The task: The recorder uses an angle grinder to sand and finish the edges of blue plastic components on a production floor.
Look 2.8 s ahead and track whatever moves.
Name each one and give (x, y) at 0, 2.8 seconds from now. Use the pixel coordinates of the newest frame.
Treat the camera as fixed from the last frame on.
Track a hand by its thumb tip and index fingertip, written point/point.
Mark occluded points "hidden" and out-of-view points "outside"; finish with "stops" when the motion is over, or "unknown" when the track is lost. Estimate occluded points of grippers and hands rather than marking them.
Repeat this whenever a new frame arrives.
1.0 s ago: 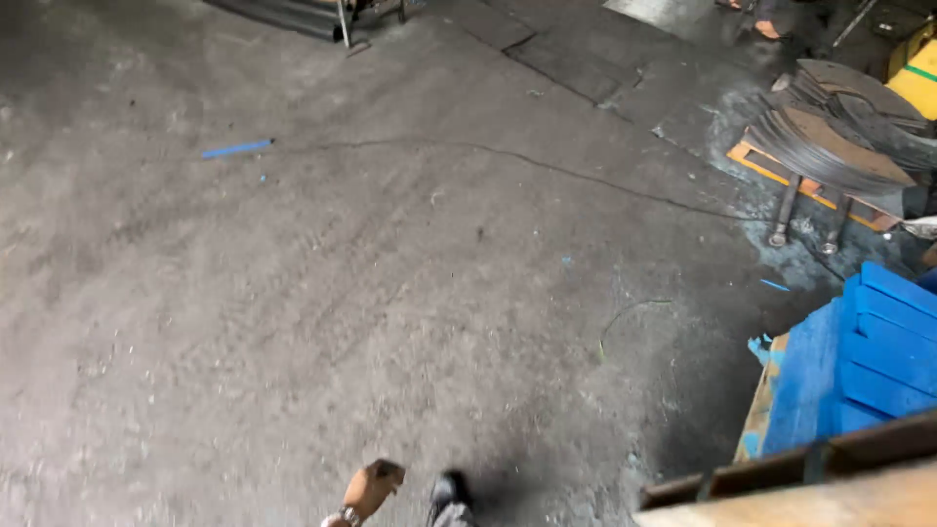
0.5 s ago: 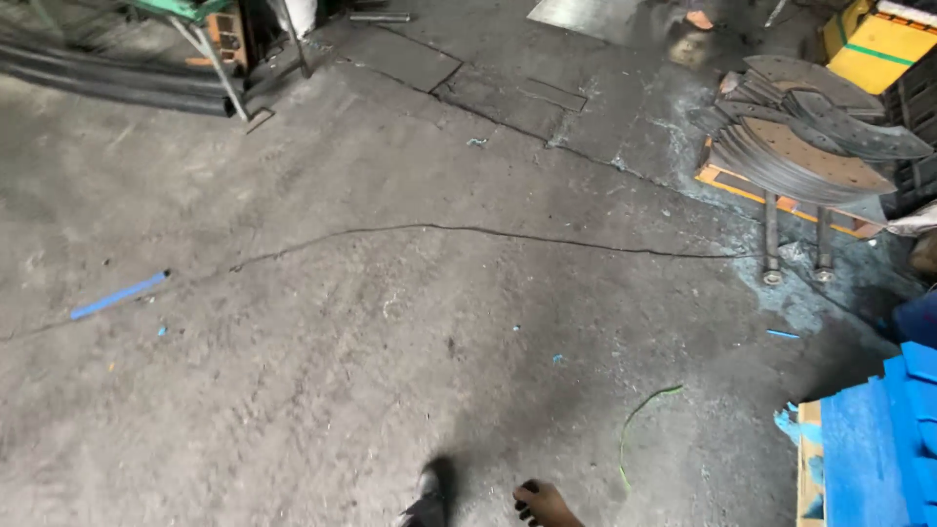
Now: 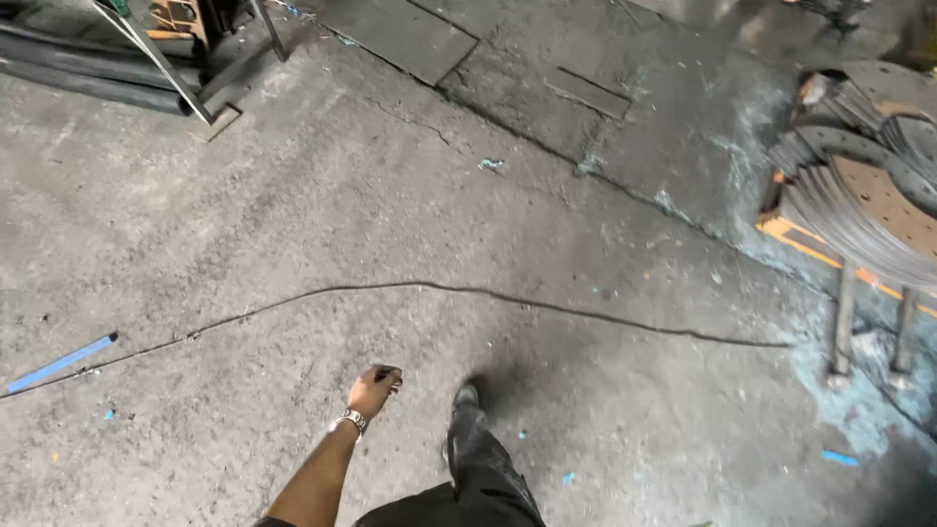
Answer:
left hand: (396, 373)/(396, 373) outside

